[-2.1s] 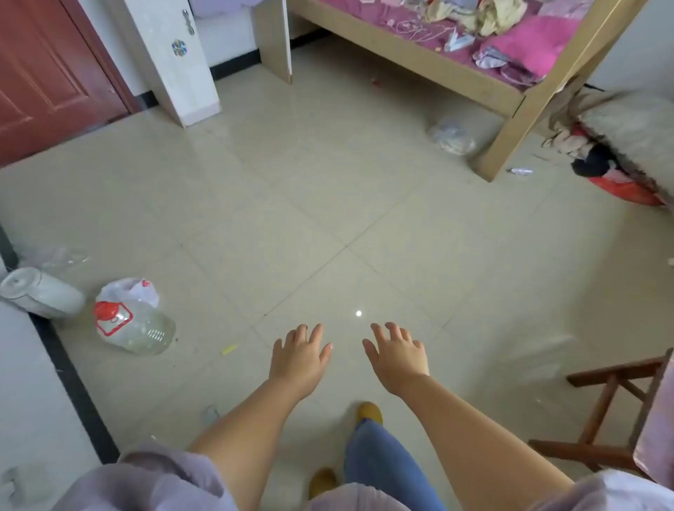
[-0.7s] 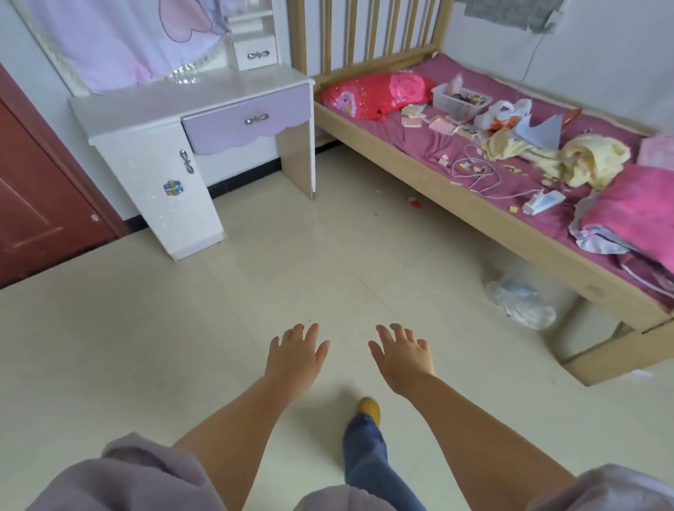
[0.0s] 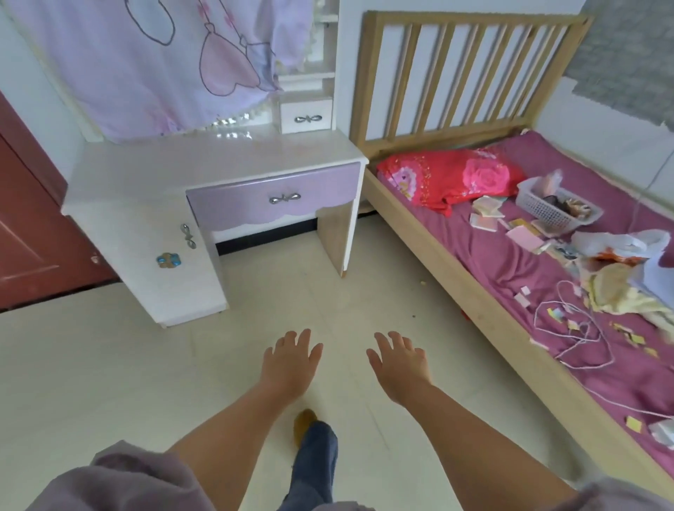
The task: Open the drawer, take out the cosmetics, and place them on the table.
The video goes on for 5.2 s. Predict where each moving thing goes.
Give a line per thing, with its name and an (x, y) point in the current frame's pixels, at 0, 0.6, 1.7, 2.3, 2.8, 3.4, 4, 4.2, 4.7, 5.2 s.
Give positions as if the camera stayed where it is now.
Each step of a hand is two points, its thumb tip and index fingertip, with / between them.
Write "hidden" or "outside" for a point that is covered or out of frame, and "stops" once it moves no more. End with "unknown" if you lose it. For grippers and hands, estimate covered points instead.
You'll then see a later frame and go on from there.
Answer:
lilac-front drawer: (276, 197) (276, 197) (285, 204) (293, 220) (293, 194) stops
peach concealer tube: hidden hidden hidden (317, 203) (317, 203) (319, 214) (306, 152) (302, 152) stops
slim silver tube: hidden hidden hidden (318, 198) (318, 198) (321, 211) (319, 146) (307, 147) stops
left hand: (315, 350)/(309, 327) (287, 210)/(279, 214) (276, 208)/(281, 213) unknown
right hand: (370, 348)/(376, 331) (325, 207)/(327, 204) (298, 203)/(298, 211) (311, 230)/(309, 232) (320, 199)/(318, 203) (320, 197)/(313, 196) (316, 134)/(316, 130) (302, 133)/(302, 133) (310, 138)/(307, 138) (322, 198)/(315, 192)

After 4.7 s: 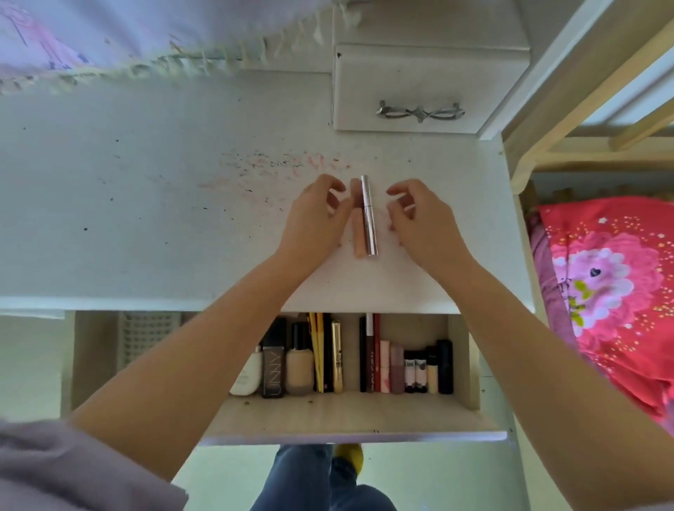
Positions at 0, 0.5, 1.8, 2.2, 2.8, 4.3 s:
gold mascara tube: (337, 357) (340, 356) (338, 222) (352, 213) stops
black eyeliner pen: (362, 354) (363, 355) (396, 223) (384, 225) stops
long black makeup brush: (327, 353) (327, 353) (327, 353) (327, 353) (334, 352) (340, 233)
maroon tube with white cap: (370, 353) (370, 353) (370, 353) (370, 353) (369, 357) (391, 217)
left hand: (350, 193)/(346, 186) (334, 343)/(332, 309) (345, 170)/(345, 153) (328, 235)/(332, 215) (339, 318)/(331, 303) (332, 190)/(321, 211)
right hand: (391, 200)/(385, 192) (368, 337)/(363, 303) (393, 178)/(397, 175) (401, 249)/(392, 239) (368, 313)/(370, 298) (420, 183)/(418, 175)

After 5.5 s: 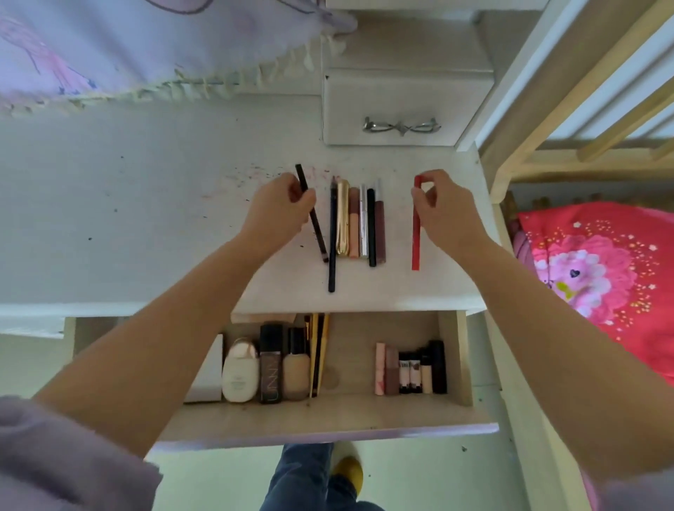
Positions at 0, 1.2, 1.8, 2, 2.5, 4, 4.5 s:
short black makeup brush: (312, 213) (326, 215) stops
red cosmetic pencil: (416, 223) (386, 218) stops
yellow brush with brown bristles: (323, 350) (334, 334) (295, 216) (320, 221) (313, 232) stops
pink patterned lip tube: (380, 368) (366, 355) (415, 221) (409, 223) (394, 221) stops
thin black makeup pencil: (319, 353) (319, 353) (319, 353) (319, 353) (319, 338) (314, 207) (317, 224)
mauve lip gloss: (392, 371) (392, 371) (392, 371) (392, 371) (392, 372) (409, 218) (409, 217)
left hand: (310, 188)/(305, 199) (322, 340)/(322, 336) (301, 203)/(291, 218) (325, 207)/(312, 220) (322, 347)/(318, 334) (324, 194)/(302, 193) (317, 349)/(309, 344)
right hand: (416, 184)/(417, 176) (365, 351)/(372, 344) (414, 187)/(420, 185) (403, 188)/(413, 187) (394, 347)/(398, 344) (415, 197)/(426, 190) (412, 360)/(404, 343)

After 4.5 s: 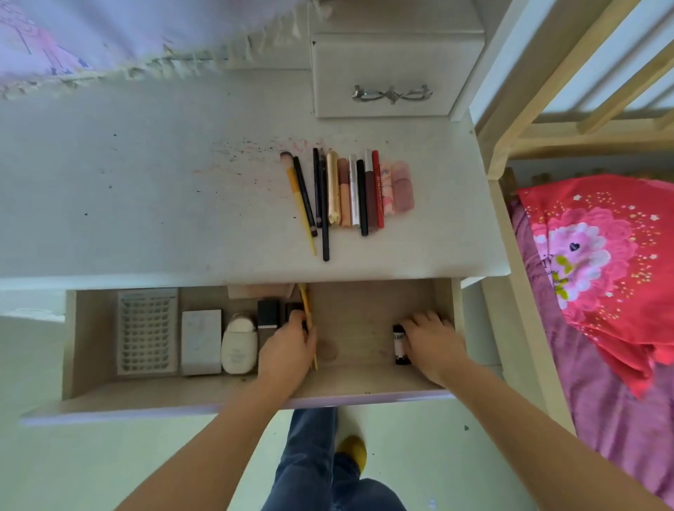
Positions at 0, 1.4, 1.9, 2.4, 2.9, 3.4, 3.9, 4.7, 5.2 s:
yellow brush with tan bristles: (309, 321) (288, 191) stops
small pale tube with black ends: (400, 345) (417, 185) stops
thin yellow makeup brush: hidden (319, 316) (327, 312) (335, 309) (281, 227) (273, 181) (269, 199) stops
small pale tube with black ends: (409, 339) (409, 339) (408, 344) (403, 323) (454, 190) (428, 187) stops
small black and gold brush: hidden (302, 309) (302, 309) (302, 309) (302, 309) (302, 309) (308, 327) (341, 328) (234, 195)
small beige concealer with black cap: (422, 346) (422, 346) (422, 346) (422, 346) (422, 346) (422, 346) (421, 346) (411, 347) (459, 188)
left hand: (313, 323)/(306, 318) (286, 227)/(286, 239) (313, 315)/(316, 297) (319, 323)/(322, 305) (287, 217)/(283, 229) (278, 192)/(270, 211) (301, 313)/(299, 307) (337, 325)/(337, 319) (235, 176)/(229, 181)
right hand: (408, 333)/(400, 318) (434, 215)/(423, 219) (412, 338)/(407, 323) (394, 311)/(393, 303) (449, 166)/(453, 167) (448, 192)/(439, 188) (431, 338)/(418, 324) (410, 339)/(397, 321) (460, 161)/(458, 162)

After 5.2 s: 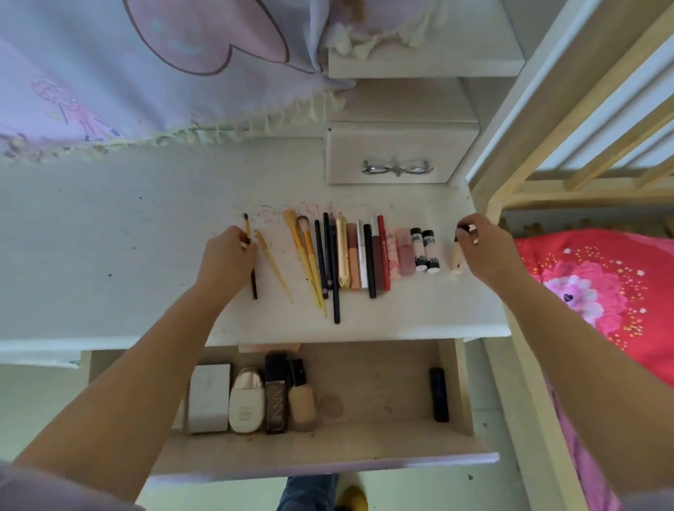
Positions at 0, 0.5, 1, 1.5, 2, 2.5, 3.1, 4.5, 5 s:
small black and gold brush: (251, 256) (284, 250) stops
small beige concealer with black cap: (459, 251) (443, 250) stops
beige foundation bottle with black cap: (301, 396) (301, 396) (314, 395) (338, 400) (295, 156) (311, 157) stops
dark navy tube: (439, 394) (439, 394) (439, 402) (415, 400) (457, 248) stops
white oval bottle: (246, 401) (246, 401) (246, 401) (246, 401) (246, 401) (246, 401) (253, 406) (254, 166) (254, 166)
square brown foundation bottle: (276, 393) (276, 393) (276, 393) (276, 393) (276, 393) (276, 393) (278, 393) (280, 168) (280, 168)
left hand: (252, 238)/(246, 241) (275, 281)/(280, 285) (323, 387)/(308, 377) (340, 418)/(339, 387) (304, 174)/(296, 159) (296, 189)/(284, 166) (251, 383)/(248, 368) (238, 180)/(230, 149) (199, 400)/(212, 359)
right hand: (460, 228)/(458, 226) (450, 325)/(438, 323) (433, 386)/(427, 373) (404, 378)/(396, 358) (453, 225)/(451, 218) (449, 235)/(439, 228) (265, 364)/(289, 353) (267, 153)/(283, 138) (271, 381)/(264, 344)

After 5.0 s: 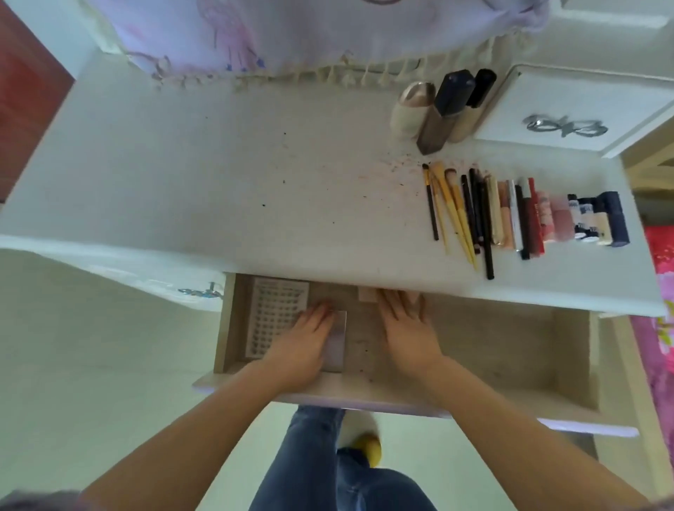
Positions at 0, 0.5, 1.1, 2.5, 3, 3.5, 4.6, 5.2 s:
silver rectangular compact: (329, 340) (328, 341) (347, 218) (362, 186) stops
flat peach case: (388, 296) (385, 321) (419, 181) (391, 156) stops
false eyelash tray: (275, 316) (275, 316) (275, 316) (281, 322) (288, 343) (310, 102) (320, 121) (320, 121)
left hand: (325, 339)/(335, 303) (325, 335)/(331, 300) (334, 189)/(337, 178) (269, 336)/(265, 294) (264, 307)/(278, 316) (285, 99)/(276, 94) (341, 416)/(338, 429) (333, 386)/(319, 387)
right hand: (390, 331)/(380, 297) (398, 327)/(394, 307) (433, 175)/(422, 154) (292, 318)/(292, 322) (338, 321)/(325, 323) (332, 116)/(328, 118) (486, 423)/(467, 422) (514, 400)/(490, 398)

